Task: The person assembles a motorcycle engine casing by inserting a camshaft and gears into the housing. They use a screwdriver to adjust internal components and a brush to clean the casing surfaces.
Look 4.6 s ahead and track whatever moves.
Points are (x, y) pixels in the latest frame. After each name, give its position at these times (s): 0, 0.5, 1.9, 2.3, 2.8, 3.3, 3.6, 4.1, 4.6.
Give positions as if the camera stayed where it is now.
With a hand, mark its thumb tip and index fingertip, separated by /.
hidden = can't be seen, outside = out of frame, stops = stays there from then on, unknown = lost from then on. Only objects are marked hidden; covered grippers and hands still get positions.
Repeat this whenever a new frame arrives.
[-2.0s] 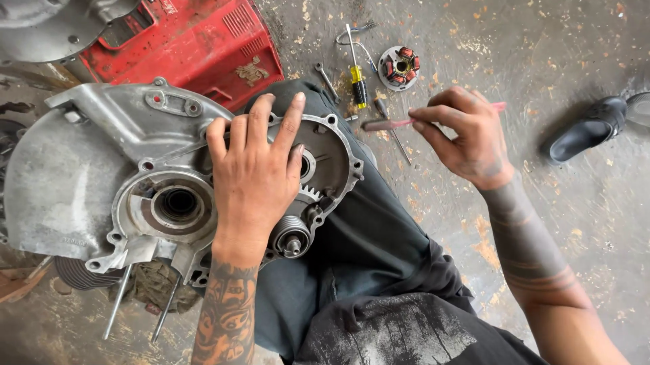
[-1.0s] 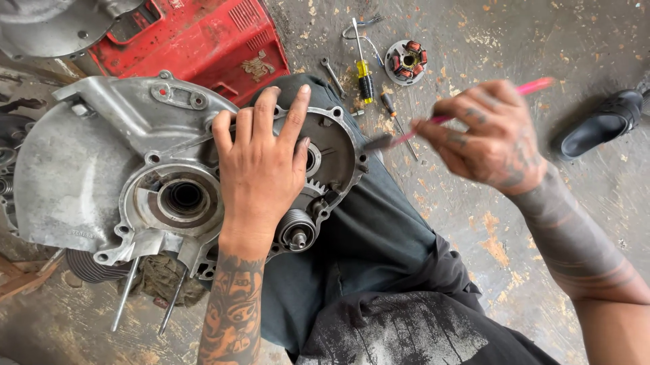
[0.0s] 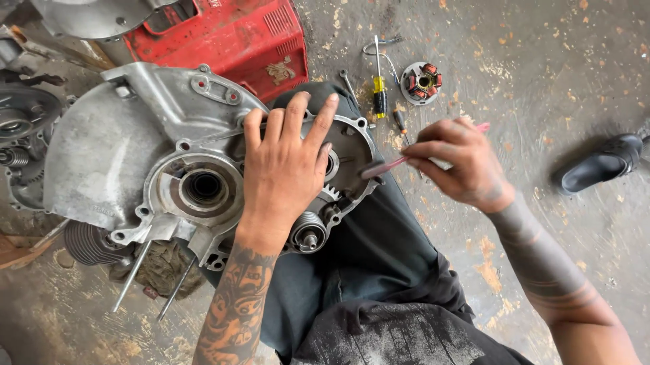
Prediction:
large silver engine casing half: (198, 162) (200, 166) (192, 195) stops
red toothbrush with dark bristles: (422, 152) (420, 114) (339, 106) (317, 113) (299, 114) (311, 95) (278, 76) (288, 76) (285, 84)
left hand: (325, 143)/(331, 92) (327, 147)/(316, 87) (244, 199)/(172, 172) (243, 199)/(175, 171) stops
right hand: (410, 162)/(405, 153) (412, 121)/(409, 111) (323, 113)/(318, 106) (303, 122)/(296, 117) (283, 124)/(278, 115) (291, 106)/(286, 101) (254, 89)/(247, 85) (274, 89)/(268, 85) (262, 100)/(258, 99)

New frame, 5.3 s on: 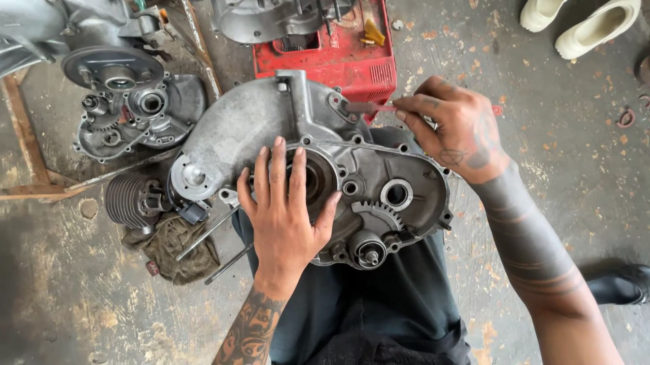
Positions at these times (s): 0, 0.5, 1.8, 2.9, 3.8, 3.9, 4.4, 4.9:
red toothbrush with dark bristles: (418, 108) (458, 131) (473, 213) (468, 217) (430, 217) (439, 216) (425, 222) (414, 224)
right hand: (402, 113)/(397, 111) (441, 137)/(435, 121) (464, 211)/(448, 190) (461, 219)/(436, 197) (422, 241)/(393, 196) (433, 239)/(397, 197) (421, 253)/(395, 195) (399, 259)/(393, 197)

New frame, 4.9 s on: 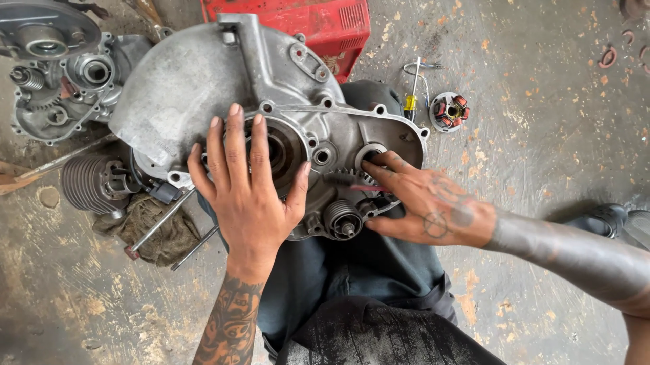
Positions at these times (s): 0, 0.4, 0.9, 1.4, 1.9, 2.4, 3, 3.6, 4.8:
large silver engine casing half: (267, 136) (274, 138) (268, 136) (269, 136) (266, 141) (258, 148) (258, 149) (274, 146) (272, 161)
red toothbrush with dark bristles: (391, 190) (414, 184) (482, 131) (394, 158) (385, 155) (391, 155) (356, 134) (384, 101) (458, 135)
left hand: (308, 159)/(260, 116) (312, 160)/(266, 118) (308, 161)/(261, 119) (307, 160)/(259, 118) (302, 163)/(249, 120) (219, 182)/(182, 147) (226, 184)/(177, 155) (199, 167)/(125, 155) (201, 254)/(116, 249)
right hand: (376, 227)/(367, 162) (391, 224)/(373, 166) (496, 140)/(483, 116) (374, 162)/(372, 152) (372, 152)/(368, 142) (371, 153)/(369, 145) (352, 139)/(354, 128) (363, 113)/(370, 122) (428, 155)/(427, 153)

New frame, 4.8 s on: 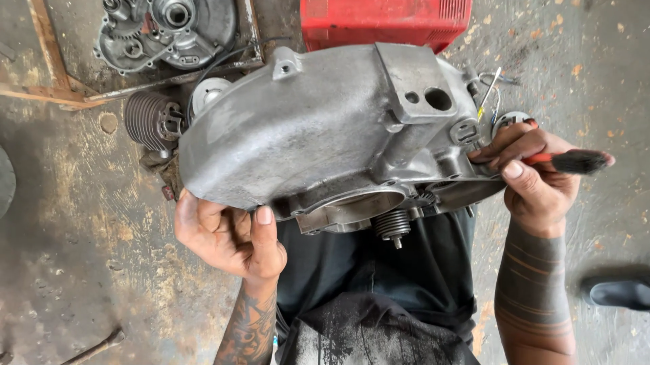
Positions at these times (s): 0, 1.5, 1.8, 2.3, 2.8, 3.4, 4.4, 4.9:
large silver engine casing half: (345, 142) (341, 126) (341, 120) (350, 120) (346, 127) (340, 125) (341, 131) (337, 127)
red toothbrush with dark bristles: (548, 159) (505, 118) (495, 104) (490, 101) (485, 108) (451, 108) (391, 179) (397, 148)
left hand: (257, 216)/(186, 192) (250, 160)/(185, 125) (252, 141)/(191, 108) (338, 161)/(334, 128) (333, 154)/(326, 129) (302, 164)/(296, 106) (302, 168)/(300, 111) (299, 169)/(292, 108)
right hand: (507, 172)/(504, 170) (477, 129)/(476, 130) (469, 108)/(464, 108) (465, 110)/(463, 116) (458, 108)/(455, 113) (448, 114)/(455, 105) (374, 184)/(357, 173) (372, 149)/(362, 138)

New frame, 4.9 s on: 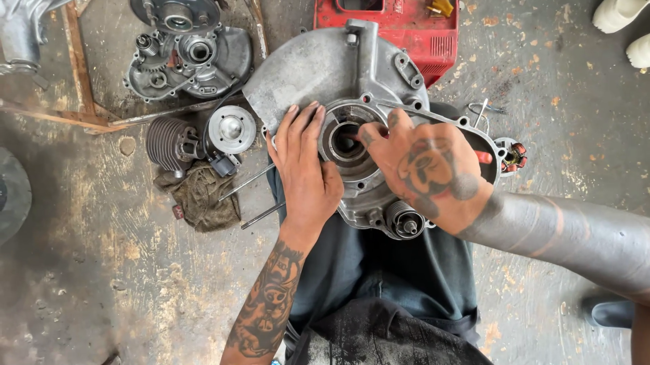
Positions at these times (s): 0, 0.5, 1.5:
right hand: (392, 148)/(384, 138) (420, 153)/(401, 146) (411, 170)/(405, 155)

